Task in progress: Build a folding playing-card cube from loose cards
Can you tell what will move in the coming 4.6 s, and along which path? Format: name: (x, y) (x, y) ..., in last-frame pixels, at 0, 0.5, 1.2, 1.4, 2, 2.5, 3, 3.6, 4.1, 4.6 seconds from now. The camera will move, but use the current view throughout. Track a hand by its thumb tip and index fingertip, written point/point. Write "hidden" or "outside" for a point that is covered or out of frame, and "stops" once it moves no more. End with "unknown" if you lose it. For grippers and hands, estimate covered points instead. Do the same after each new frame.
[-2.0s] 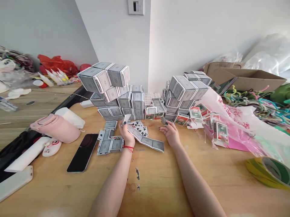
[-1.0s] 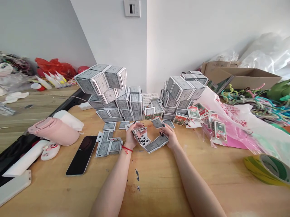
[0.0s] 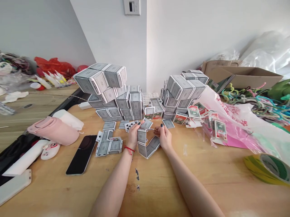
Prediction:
chain of folded playing cards: (149, 148) (140, 168) (149, 157) (149, 158) (158, 161) (158, 161) (158, 162) (162, 169) stops
folded grey-backed card piece: (146, 124) (145, 125) (144, 125) (144, 126) (149, 127) (151, 127) (152, 127) (152, 129) stops
left hand: (140, 125)/(144, 122) (144, 128)/(142, 121) (144, 126)/(142, 125) (143, 125)/(142, 123) (147, 128)/(148, 124) (148, 129)/(150, 125) (149, 129)/(151, 125) (149, 129)/(152, 126) (148, 128)/(151, 124) (149, 130)/(153, 127)
right hand: (162, 126)/(159, 132) (156, 128)/(154, 134) (161, 129)/(161, 128) (163, 126)/(160, 128) (163, 123)/(157, 127) (161, 123)/(157, 129) (159, 124)/(156, 129) (157, 124)/(152, 130) (159, 124)/(155, 135) (159, 124)/(156, 136)

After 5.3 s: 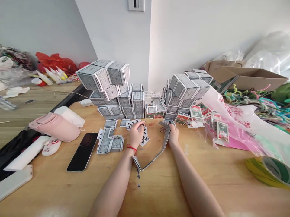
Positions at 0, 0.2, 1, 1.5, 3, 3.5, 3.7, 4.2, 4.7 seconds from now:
chain of folded playing cards: (157, 156) (157, 157) (158, 158) (159, 158) (170, 163) stops
folded grey-backed card piece: (164, 124) (163, 125) (162, 125) (161, 124) (157, 126) (157, 127) stops
black-suit playing card: (140, 127) (142, 128) (144, 126) (142, 123) (144, 122) (144, 124) (141, 122) (143, 124) (145, 125)
left hand: (142, 126)/(145, 123) (144, 128)/(146, 123) (149, 127)/(144, 123) (142, 125)/(143, 121) (143, 123)/(143, 121) (142, 125)/(141, 121) (140, 124)/(138, 120) (141, 125)/(140, 122) (144, 124)/(143, 125)
right hand: (170, 124)/(165, 125) (169, 124)/(167, 128) (168, 124)/(166, 128) (167, 123)/(166, 130) (163, 124)/(160, 127) (163, 124)/(159, 129) stops

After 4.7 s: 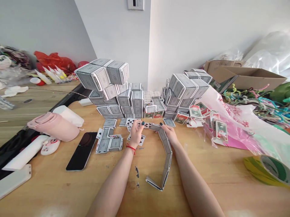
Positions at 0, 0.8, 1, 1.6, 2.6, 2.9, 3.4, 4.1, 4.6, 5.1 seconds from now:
chain of folded playing cards: (168, 162) (167, 163) (167, 163) (167, 163) (168, 160) (164, 158) (162, 159) (160, 157) stops
left hand: (143, 123)/(143, 124) (143, 124)/(141, 125) (144, 125)/(141, 125) (143, 123)/(145, 126) (145, 125)/(146, 124) (144, 124)/(145, 123) (147, 125)/(147, 126) (147, 128)/(148, 127) stops
right hand: (161, 124)/(157, 130) (159, 126)/(157, 134) (158, 126)/(157, 134) (158, 125)/(157, 134) (163, 124)/(156, 125) (160, 125)/(155, 123) (161, 123)/(162, 129) (162, 123)/(160, 127) (160, 124)/(159, 130) (159, 124)/(159, 131)

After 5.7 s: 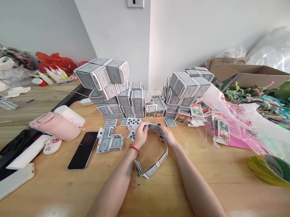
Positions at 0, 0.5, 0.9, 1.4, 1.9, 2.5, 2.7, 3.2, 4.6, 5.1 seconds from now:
chain of folded playing cards: (162, 158) (160, 153) (162, 156) (167, 134) (160, 128) (156, 131) (154, 131) (151, 131) (148, 131) (151, 128)
black-suit playing card: (146, 127) (150, 127) (148, 124) (162, 107) (150, 127) (145, 129) (144, 128) (141, 125) (142, 126) (140, 125)
left hand: (149, 126)/(151, 124) (150, 127)/(153, 126) (148, 126)/(149, 122) (134, 121)/(138, 118) (147, 126)/(149, 127) (145, 127)/(145, 129) (144, 125)/(144, 128) (144, 124)/(143, 126) (141, 122)/(144, 124) (137, 120)/(140, 118)
right hand: (159, 124)/(160, 131) (163, 122)/(162, 128) (161, 121)/(155, 128) (178, 119)/(174, 109) (160, 135)/(158, 120) (155, 138)/(153, 124) (152, 139)/(153, 125) (147, 135)/(151, 122) (145, 135)/(151, 122) (149, 135)/(153, 122)

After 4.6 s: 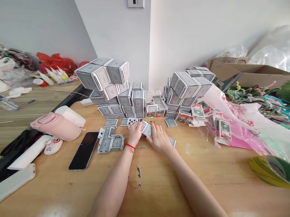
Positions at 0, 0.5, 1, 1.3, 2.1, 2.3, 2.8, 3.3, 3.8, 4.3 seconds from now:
chain of folded playing cards: (149, 131) (152, 128) (154, 133) (180, 157) (181, 157) (181, 158) (177, 157) (177, 157) (175, 163) (173, 164)
black-suit playing card: (143, 126) (141, 125) (138, 123) (145, 122) (147, 125) (147, 124) (147, 124) (152, 130) stops
left hand: (142, 122)/(145, 125) (138, 120)/(140, 119) (130, 119)/(140, 115) (139, 122)/(143, 117) (147, 126)/(146, 130) (147, 125)/(149, 126) (144, 122)/(150, 123) (152, 129)/(154, 125) (150, 127)/(151, 127) (149, 125)/(150, 127)
right hand: (146, 136)/(152, 123) (149, 135)/(154, 122) (154, 129)/(153, 123) (159, 127)/(157, 136) (160, 129)/(159, 134) (160, 129)/(158, 134) (160, 128)/(159, 132) (160, 129)/(159, 132) (155, 132)/(155, 134) (153, 131)/(153, 135)

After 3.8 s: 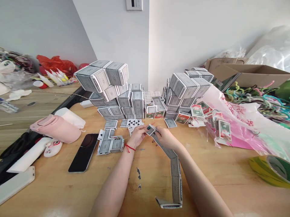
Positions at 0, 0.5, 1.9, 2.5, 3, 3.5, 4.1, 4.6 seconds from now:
chain of folded playing cards: (174, 164) (173, 165) (176, 165) (173, 156) stops
black-suit playing card: (150, 130) (150, 129) (153, 124) hidden hidden hidden hidden hidden
ten of clubs card: (134, 124) (134, 124) (134, 124) (139, 125) (141, 124) (153, 131) (154, 176) (154, 139)
left hand: (150, 128)/(151, 128) (149, 126)/(150, 128) (147, 124)/(148, 121) (143, 128)/(138, 121) (144, 126)/(140, 118) (156, 134)/(149, 120) (135, 122)/(138, 122) (126, 122)/(135, 124)
right hand: (155, 133)/(155, 135) (153, 132)/(153, 136) (159, 122)/(155, 128) (174, 126)/(173, 130) (170, 122)/(170, 117) (159, 127)/(157, 129) (158, 160)/(162, 163) (157, 134)/(158, 137)

